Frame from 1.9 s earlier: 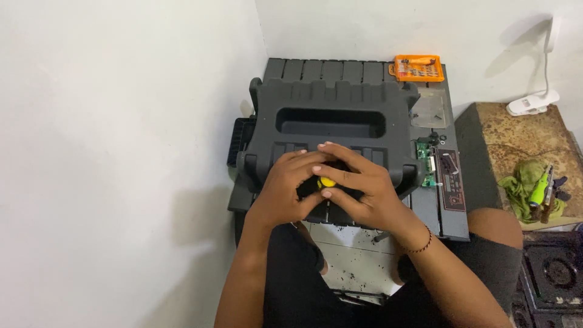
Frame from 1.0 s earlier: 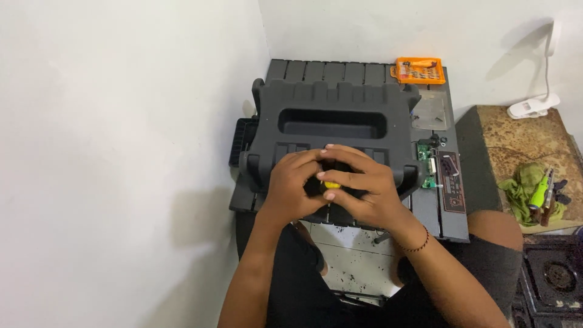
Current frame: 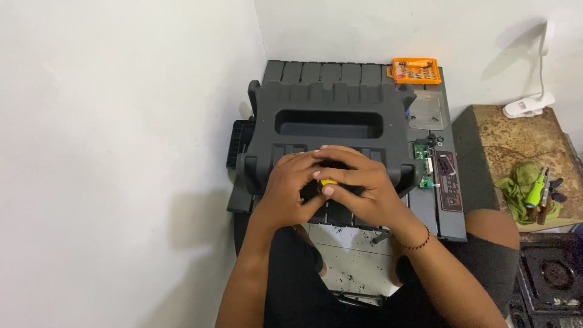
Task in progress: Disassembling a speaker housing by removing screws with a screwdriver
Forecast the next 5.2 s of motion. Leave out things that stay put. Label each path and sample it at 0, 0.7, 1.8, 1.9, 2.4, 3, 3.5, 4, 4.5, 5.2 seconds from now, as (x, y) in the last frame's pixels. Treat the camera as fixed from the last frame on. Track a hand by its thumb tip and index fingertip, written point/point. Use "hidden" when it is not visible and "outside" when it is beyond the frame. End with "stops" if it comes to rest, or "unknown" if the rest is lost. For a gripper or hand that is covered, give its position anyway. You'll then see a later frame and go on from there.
yellow and dark green screwdriver: (327, 184) (326, 180) (334, 179) (334, 181) (334, 181) (335, 181) (334, 181) (337, 182) (335, 186) (342, 195)
left hand: (333, 194)/(332, 180) (338, 196)/(333, 176) (341, 190)/(338, 173) (344, 192)/(334, 171) (345, 196)/(338, 174) (341, 194)/(340, 175) (340, 193)/(336, 171) (342, 194)/(337, 171) (342, 200)/(336, 178) (304, 218)/(305, 214)
right hand: (320, 187)/(312, 175) (321, 184)/(310, 167) (333, 182)/(318, 167) (330, 188)/(320, 167) (327, 186)/(319, 171) (325, 190)/(320, 172) (324, 191)/(320, 172) (325, 192)/(318, 168) (326, 197)/(319, 173) (348, 206)/(343, 184)

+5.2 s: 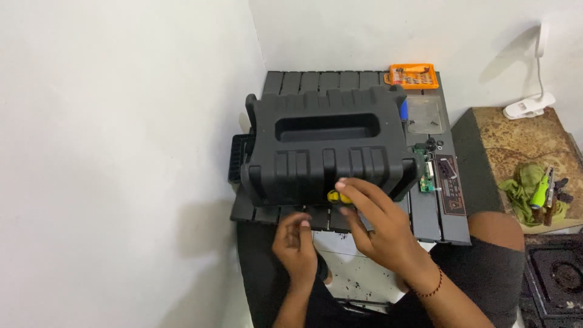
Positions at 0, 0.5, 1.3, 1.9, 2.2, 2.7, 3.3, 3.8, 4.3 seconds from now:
yellow and dark green screwdriver: (340, 197) (354, 194) (372, 211) (383, 236) (359, 218) (355, 212) (344, 220) (355, 224) (464, 226)
small dark screw: hidden hidden hidden hidden (385, 251) (393, 243) (435, 121) stops
left hand: (304, 222)/(305, 217) (322, 211)/(333, 206) (332, 210)/(338, 208) (390, 271)/(394, 267) (384, 254)/(383, 248) (385, 257)/(380, 238) (365, 266)/(361, 228) (363, 263)/(357, 254) (332, 235)/(322, 215)
right hand: (346, 208)/(340, 186) (354, 202)/(354, 192) (376, 224)/(381, 209) (387, 243)/(388, 223) (389, 259)/(389, 252) (396, 251)/(396, 247) (437, 120)/(439, 119) (444, 168)/(444, 185) (439, 223)/(430, 232)

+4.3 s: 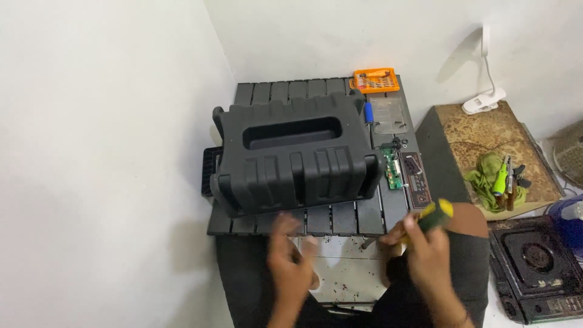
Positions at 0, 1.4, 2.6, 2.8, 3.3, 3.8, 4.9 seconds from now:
black plastic speaker housing: (294, 152) (297, 154) (299, 163) (299, 162) (297, 163) (292, 161) (288, 167)
yellow and dark green screwdriver: (430, 219) (353, 228) (409, 173) (412, 162) (404, 187) (402, 182) (428, 170)
left hand: (309, 241)/(297, 222) (340, 230)/(296, 194) (236, 217)/(226, 186) (238, 215)/(227, 185) (229, 213)/(213, 191) (298, 204)/(282, 177) (342, 202)/(335, 137)
right hand: (408, 219)/(400, 228) (339, 232)/(340, 197) (389, 169)/(380, 156) (392, 156)/(379, 154) (388, 180)/(380, 178) (386, 177)/(379, 174) (429, 170)/(432, 153)

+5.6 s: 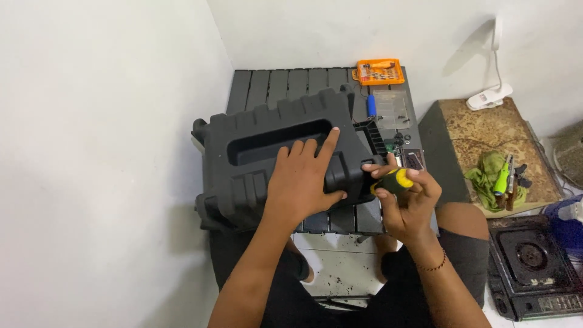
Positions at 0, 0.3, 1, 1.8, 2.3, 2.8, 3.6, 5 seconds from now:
yellow and dark green screwdriver: (393, 181) (385, 185) (378, 182) (375, 187) (375, 183) (376, 182) (382, 186) (374, 172)
right hand: (379, 188)/(410, 169) (364, 192)/(391, 176) (364, 178)/(374, 167) (358, 181)/(365, 173) (368, 176)/(367, 169) (370, 170)/(371, 161) (376, 165)/(376, 155) (370, 160)/(368, 150)

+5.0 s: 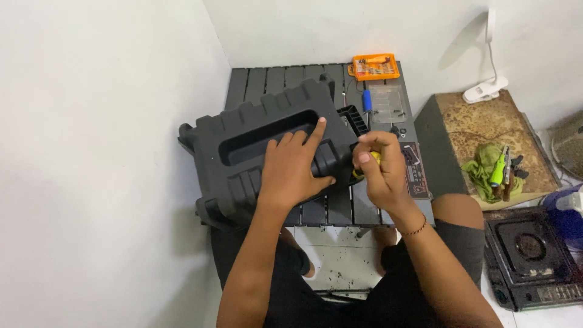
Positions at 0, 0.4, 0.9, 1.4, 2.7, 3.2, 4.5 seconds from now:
left hand: (330, 182)/(323, 121) (329, 184)/(323, 123) (334, 183)/(326, 120) (354, 176)/(364, 154) (362, 172)/(366, 153) (365, 175)/(367, 151) (364, 183)/(368, 167)
right hand: (363, 151)/(361, 141) (364, 150)/(368, 143) (366, 149)/(354, 134) (344, 165)/(371, 131) (357, 161)/(368, 148) (364, 168)/(362, 155) (362, 174)/(360, 139)

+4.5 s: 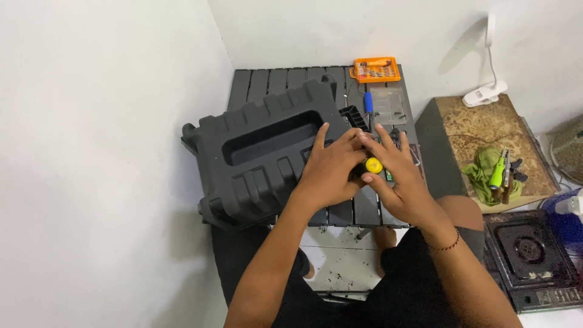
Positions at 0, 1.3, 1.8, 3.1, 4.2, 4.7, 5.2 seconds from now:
left hand: (363, 182)/(367, 166) (367, 176)/(373, 152) (368, 175)/(365, 154) (364, 177)/(368, 158) (374, 175)/(371, 149) (363, 179)/(365, 159) (368, 180)/(371, 150)
right hand: (362, 172)/(360, 138) (365, 168)/(363, 147) (364, 169)/(365, 148) (365, 163)/(360, 150) (369, 170)/(364, 165) (363, 174)/(364, 158) (365, 167)/(367, 158)

